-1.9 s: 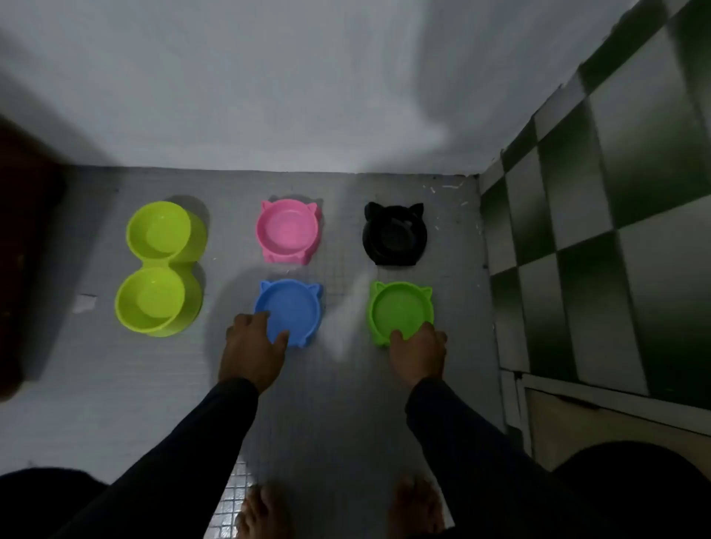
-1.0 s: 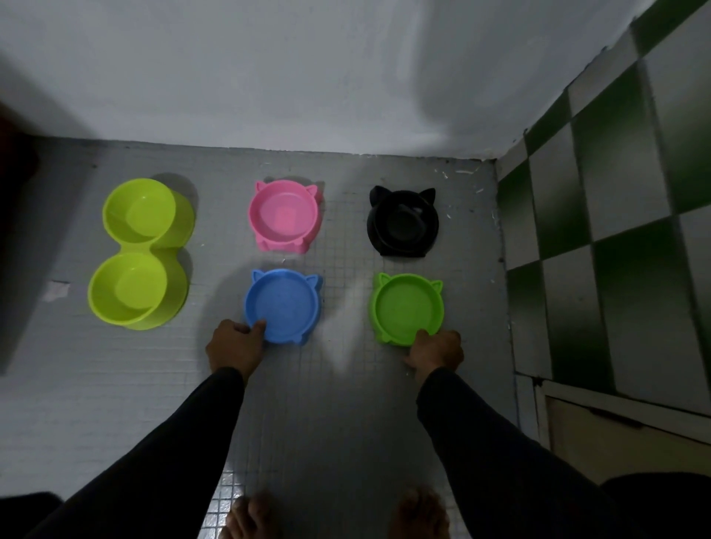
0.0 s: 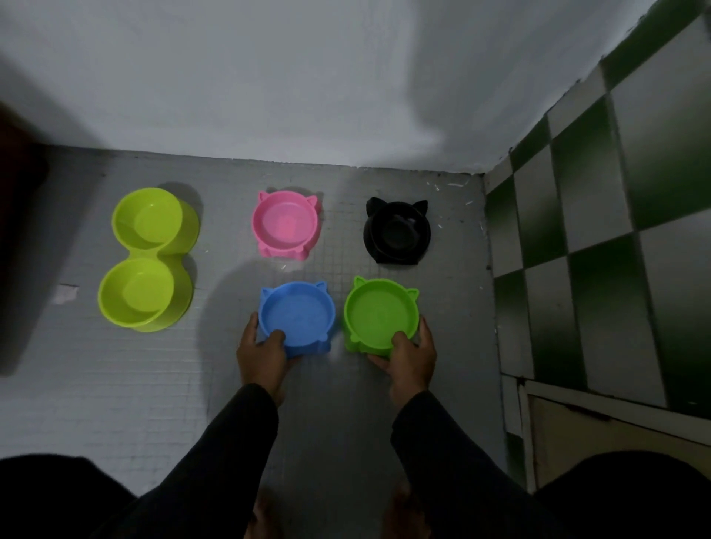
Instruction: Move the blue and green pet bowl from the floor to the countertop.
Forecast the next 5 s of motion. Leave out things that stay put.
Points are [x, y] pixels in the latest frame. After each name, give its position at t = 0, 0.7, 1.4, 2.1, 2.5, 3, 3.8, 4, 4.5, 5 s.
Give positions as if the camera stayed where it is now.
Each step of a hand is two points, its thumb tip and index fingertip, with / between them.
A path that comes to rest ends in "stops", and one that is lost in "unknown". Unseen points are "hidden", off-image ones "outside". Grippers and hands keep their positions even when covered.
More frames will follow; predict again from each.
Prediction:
blue cat-shaped pet bowl: [297, 317] [228, 307] hidden hidden hidden hidden hidden hidden hidden hidden
green cat-shaped pet bowl: [381, 316] [445, 307] hidden hidden hidden hidden hidden hidden hidden hidden
left hand: [287, 333]/[268, 307] [189, 364]/[153, 289] unknown
right hand: [393, 337]/[414, 314] [486, 365]/[510, 288] unknown

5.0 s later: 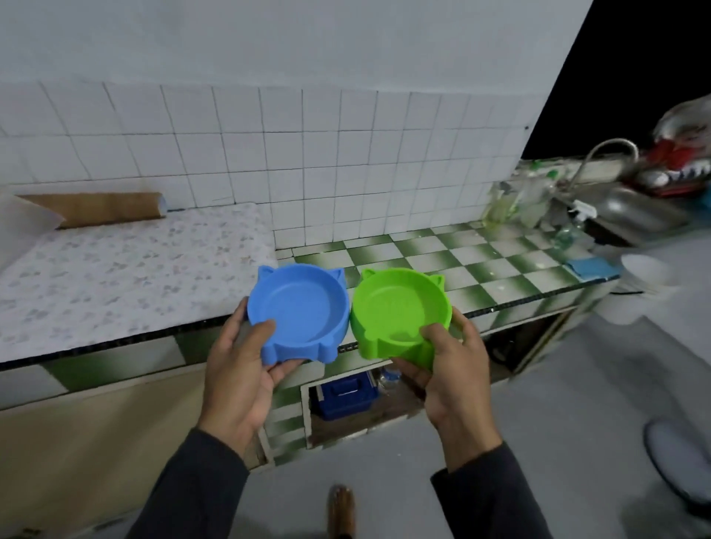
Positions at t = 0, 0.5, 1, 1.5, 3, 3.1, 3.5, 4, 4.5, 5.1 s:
blue cat-shaped pet bowl: [299, 311] [406, 283] [445, 259] [441, 245] [406, 253] [407, 254] [406, 257] stops
green cat-shaped pet bowl: [401, 313] [490, 295] [514, 265] [496, 244] [442, 248] [441, 249] [437, 258] stops
left hand: [274, 320]/[258, 292] [390, 287]/[374, 265] [435, 263]/[419, 246] [432, 249]/[418, 239] [401, 258]/[385, 257] [401, 259]/[386, 257] [402, 261]/[385, 261] [395, 263]/[384, 262] stops
right hand: [421, 327]/[439, 302] [509, 306]/[525, 290] [532, 273]/[543, 261] [511, 252]/[518, 238] [455, 246]/[456, 241] [454, 248]/[455, 243] [449, 258]/[451, 251] [449, 254]/[449, 254] stops

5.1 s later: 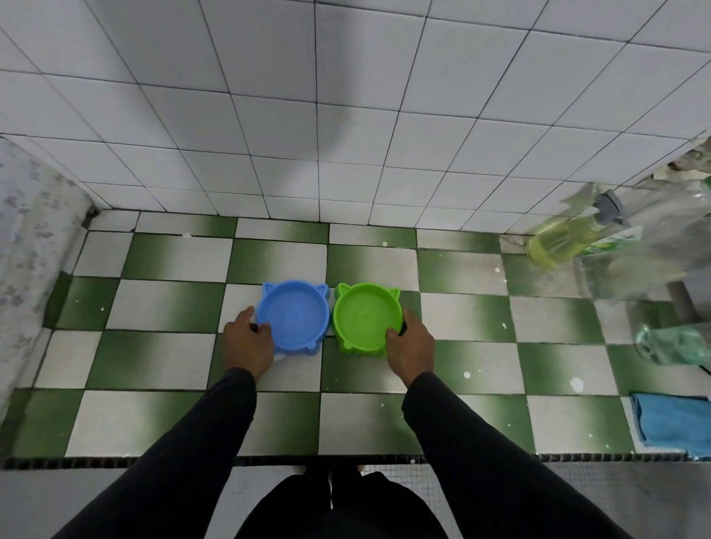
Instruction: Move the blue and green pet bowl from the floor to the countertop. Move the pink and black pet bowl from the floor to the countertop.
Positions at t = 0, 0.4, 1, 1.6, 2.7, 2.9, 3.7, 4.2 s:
left hand: [265, 324]/[252, 310] [267, 330]/[249, 313] [200, 380]/[182, 355] outside outside outside outside outside
right hand: [391, 333]/[393, 327] [375, 335]/[396, 299] [306, 349]/[321, 306] [4, 465]/[25, 383] outside outside outside outside

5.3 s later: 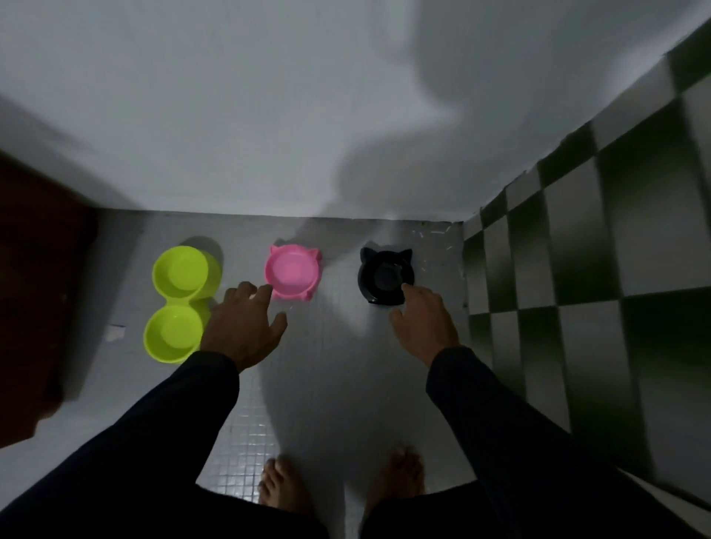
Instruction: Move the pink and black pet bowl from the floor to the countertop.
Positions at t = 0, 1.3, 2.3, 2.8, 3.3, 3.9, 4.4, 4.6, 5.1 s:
black cat-shaped pet bowl: [386, 276] [385, 274] [382, 277] [370, 279] [400, 261] hidden hidden hidden hidden
left hand: [282, 316]/[265, 296] [284, 281]/[270, 294] [287, 285]/[265, 276] [290, 295]/[276, 273] [263, 289]/[237, 250] unknown
right hand: [397, 308]/[407, 285] [390, 289]/[401, 303] [389, 289]/[409, 285] [379, 294]/[402, 277] [417, 289]/[456, 260] unknown

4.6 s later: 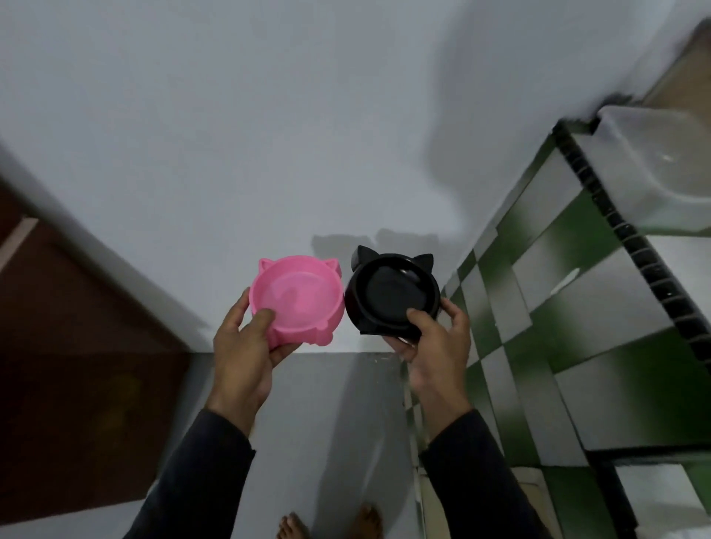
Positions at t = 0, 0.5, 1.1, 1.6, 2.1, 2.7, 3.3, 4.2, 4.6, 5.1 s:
pink cat-shaped pet bowl: [297, 299] [325, 260] [368, 263] [412, 441] outside hidden hidden hidden hidden hidden
black cat-shaped pet bowl: [392, 293] [442, 254] [528, 278] outside hidden hidden hidden hidden hidden hidden
left hand: [275, 311]/[259, 285] [295, 270]/[275, 239] [336, 261]/[314, 221] [375, 409]/[365, 330] outside unknown
right hand: [405, 313]/[432, 295] [460, 277]/[494, 258] [553, 310]/[610, 297] outside unknown

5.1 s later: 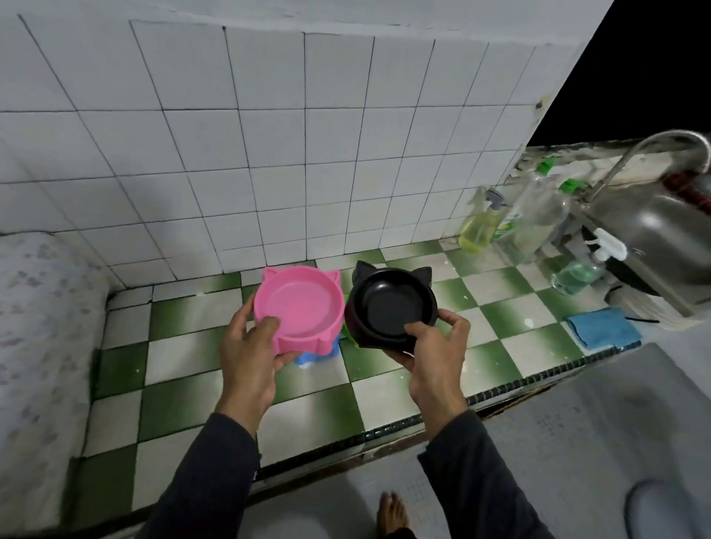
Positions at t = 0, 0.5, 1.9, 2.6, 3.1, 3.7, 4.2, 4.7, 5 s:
pink cat-shaped pet bowl: [299, 308] [308, 328] [317, 395] stops
black cat-shaped pet bowl: [391, 307] [430, 300] [409, 362] [405, 363] [403, 370] stops
left hand: [279, 321]/[263, 295] [309, 341]/[283, 319] [324, 410]/[293, 392] [308, 418]/[304, 392] [318, 409]/[297, 390] [328, 381]/[314, 367] [328, 355]/[305, 347] [236, 409]/[200, 392] outside
right hand: [405, 330]/[430, 312] [424, 326]/[438, 304] [402, 383]/[420, 352] [417, 369]/[418, 377] [410, 372]/[416, 368] [404, 359]/[405, 347] [380, 331]/[374, 315] [295, 355]/[289, 340] [176, 443]/[177, 421]

